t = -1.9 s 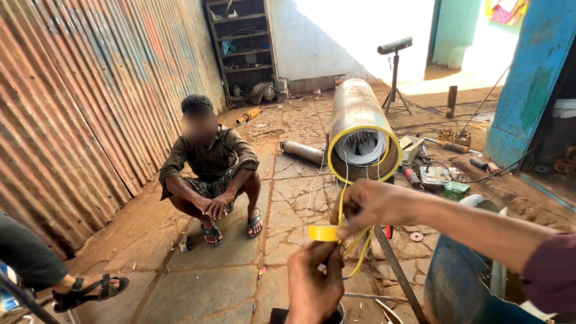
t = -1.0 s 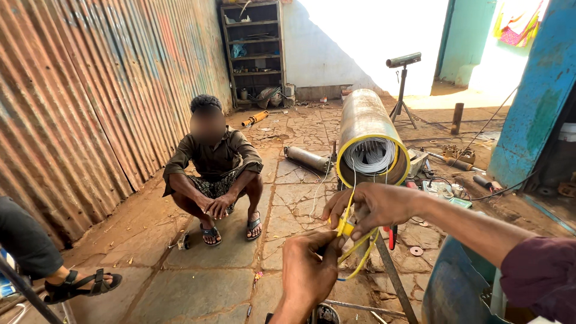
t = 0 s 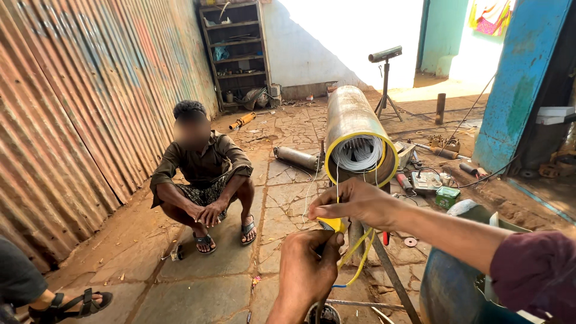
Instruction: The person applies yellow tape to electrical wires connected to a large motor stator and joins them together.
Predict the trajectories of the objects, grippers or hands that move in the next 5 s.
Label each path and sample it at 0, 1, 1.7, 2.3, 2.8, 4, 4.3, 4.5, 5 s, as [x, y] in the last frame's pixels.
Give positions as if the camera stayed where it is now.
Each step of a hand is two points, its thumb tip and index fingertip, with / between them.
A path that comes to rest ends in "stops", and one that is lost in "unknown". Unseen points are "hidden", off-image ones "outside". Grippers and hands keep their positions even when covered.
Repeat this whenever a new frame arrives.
yellow electrical tape roll: [329, 221] [328, 218] [331, 217] [331, 212] [344, 218] [488, 130] outside outside outside
grey cable with three yellow-taped wires: [355, 247] [357, 243] [350, 241] [346, 238] [346, 240] [345, 243] [357, 254] stops
left hand: [338, 236]/[337, 243] [340, 237]/[333, 249] [329, 234]/[333, 224] [322, 229]/[327, 216] [324, 234]/[332, 220] [343, 257]/[339, 236] outside outside outside
right hand: [318, 217]/[312, 214] [325, 210]/[322, 202] [330, 217]/[314, 208] [340, 229]/[316, 207] [329, 225]/[323, 216] [498, 135]/[488, 139] outside outside outside

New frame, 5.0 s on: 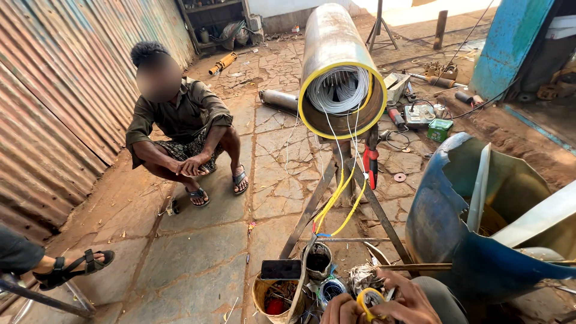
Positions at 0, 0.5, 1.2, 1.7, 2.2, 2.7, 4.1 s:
yellow electrical tape roll: [371, 303] [353, 221] [340, 219] [319, 216] [309, 199] [313, 198] [320, 190]
grey cable with three yellow-taped wires: [336, 201] [327, 199] [320, 195] [320, 193] [329, 183] [333, 182] [333, 177]
left hand: [362, 306]/[353, 309] [327, 216]/[317, 208] [302, 217]/[306, 209] [298, 218]/[305, 206] [310, 215]/[311, 218] [315, 216]/[317, 217] [318, 212]/[319, 204]
right hand: [377, 315]/[375, 307] [370, 232]/[363, 228] [359, 228]/[330, 202] [321, 222]/[312, 188] [298, 201]/[289, 177] [305, 195]/[301, 176] [330, 201]/[314, 179]

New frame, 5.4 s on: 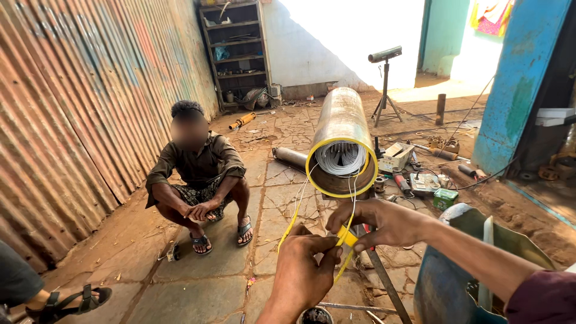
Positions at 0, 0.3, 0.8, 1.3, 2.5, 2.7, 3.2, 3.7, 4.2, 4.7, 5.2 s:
yellow electrical tape roll: [347, 238] [331, 224] [328, 219] [341, 218] [444, 135] [447, 186] outside outside outside [335, 320] outside
grey cable with three yellow-taped wires: [343, 236] [342, 238] [339, 234] [332, 230] [350, 237] [333, 250] [333, 263] [333, 263] [332, 273] [352, 294] [348, 286]
left hand: [335, 249]/[338, 242] [337, 246]/[337, 242] [330, 247]/[336, 238] [327, 241]/[332, 229] [354, 242]/[354, 234] [337, 264]/[331, 242] outside outside [322, 310]/[329, 308] outside/[314, 311] outside/[320, 314]
right hand: [356, 250]/[333, 224] [330, 218]/[325, 212] [328, 212]/[327, 208] [347, 235]/[333, 212] [447, 139]/[438, 145] [454, 190]/[451, 180] outside outside outside outside outside

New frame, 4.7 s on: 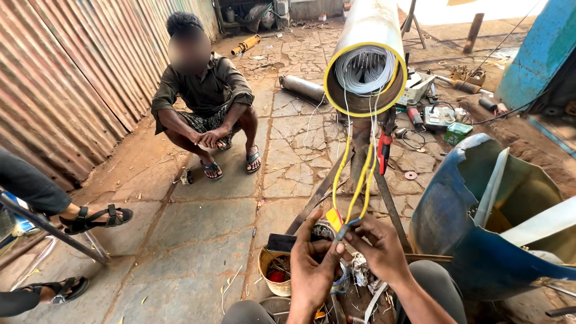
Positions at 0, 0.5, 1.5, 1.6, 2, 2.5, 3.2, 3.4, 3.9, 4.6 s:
yellow electrical tape roll: [335, 221] [339, 224] [377, 158] [372, 157] [333, 172] [344, 185] [359, 186] [341, 168] [339, 163] [356, 167]
grey cable with three yellow-taped wires: [352, 202] [349, 197] [337, 181] [334, 172] [340, 171] [345, 169] [345, 177] [345, 179] [348, 171] [343, 171]
left hand: [343, 245]/[317, 211] [336, 237]/[322, 215] [324, 187]/[327, 170] [317, 179]/[325, 157] [326, 177]/[330, 157] [331, 180]/[337, 175] [340, 178]/[342, 182] [343, 184]/[334, 195] [344, 177]/[344, 180] [337, 175]/[337, 172]
right hand: [348, 237]/[342, 225] [346, 235]/[343, 224] [385, 173]/[377, 161] [374, 173]/[368, 163] [337, 188]/[334, 180] [354, 205]/[353, 181] [360, 194]/[348, 182] [334, 162]/[335, 156] [343, 163]/[336, 155] [363, 184]/[349, 167]

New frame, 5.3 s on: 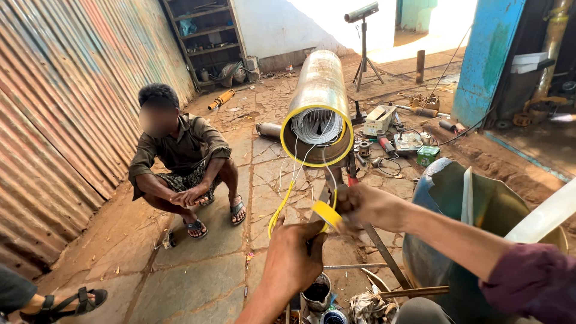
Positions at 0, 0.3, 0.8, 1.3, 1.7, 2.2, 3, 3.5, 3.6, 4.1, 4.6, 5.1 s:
yellow electrical tape roll: [328, 215] [330, 224] [331, 220] [325, 211] [324, 212] [328, 214] [457, 123] [355, 280] [343, 285] [343, 296] [339, 294] [329, 297]
grey cable with three yellow-taped wires: [325, 226] [324, 222] [325, 223] [321, 220] [318, 222] [322, 223] [301, 209] [321, 242] [318, 245] [327, 251] [321, 245] [329, 249]
left hand: [321, 234]/[325, 226] [319, 230]/[323, 228] [317, 234]/[322, 233] [318, 225]/[320, 226] [318, 228]/[317, 228] [313, 237]/[317, 234] [329, 235]/[333, 231] [322, 290]/[323, 283] [326, 296]/[323, 286] [332, 295]/[329, 292] [328, 299]/[324, 298] [324, 303]/[319, 285]
right hand: [333, 230]/[323, 215] [335, 234]/[319, 216] [340, 231]/[319, 209] [329, 218]/[312, 204] [317, 205]/[310, 196] [315, 200]/[316, 195] [457, 116]/[449, 123] [360, 293]/[356, 278] [352, 298]/[349, 283] [358, 309]/[344, 290] [355, 310]/[344, 294] [345, 309]/[332, 292]

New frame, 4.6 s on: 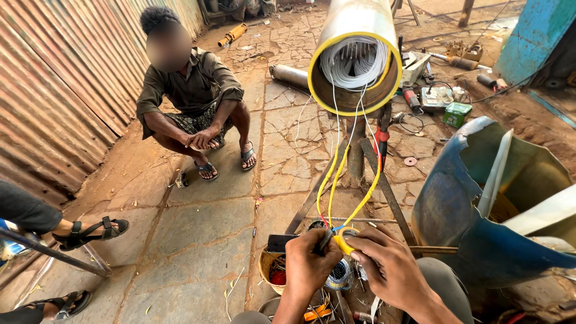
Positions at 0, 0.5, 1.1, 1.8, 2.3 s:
yellow electrical tape roll: [347, 240] [336, 243] [328, 237] [348, 243] [348, 257]
grey cable with three yellow-taped wires: [332, 193] [341, 197] [348, 193] [355, 198] [345, 196]
left hand: [334, 245]/[330, 243] [330, 247]/[326, 230] [345, 257]/[341, 249] [342, 253]/[353, 274] [335, 257]/[342, 253]
right hand: [361, 256]/[351, 240] [350, 254]/[340, 237] [337, 246]/[363, 214] [360, 259]/[335, 229] [363, 284]/[348, 250]

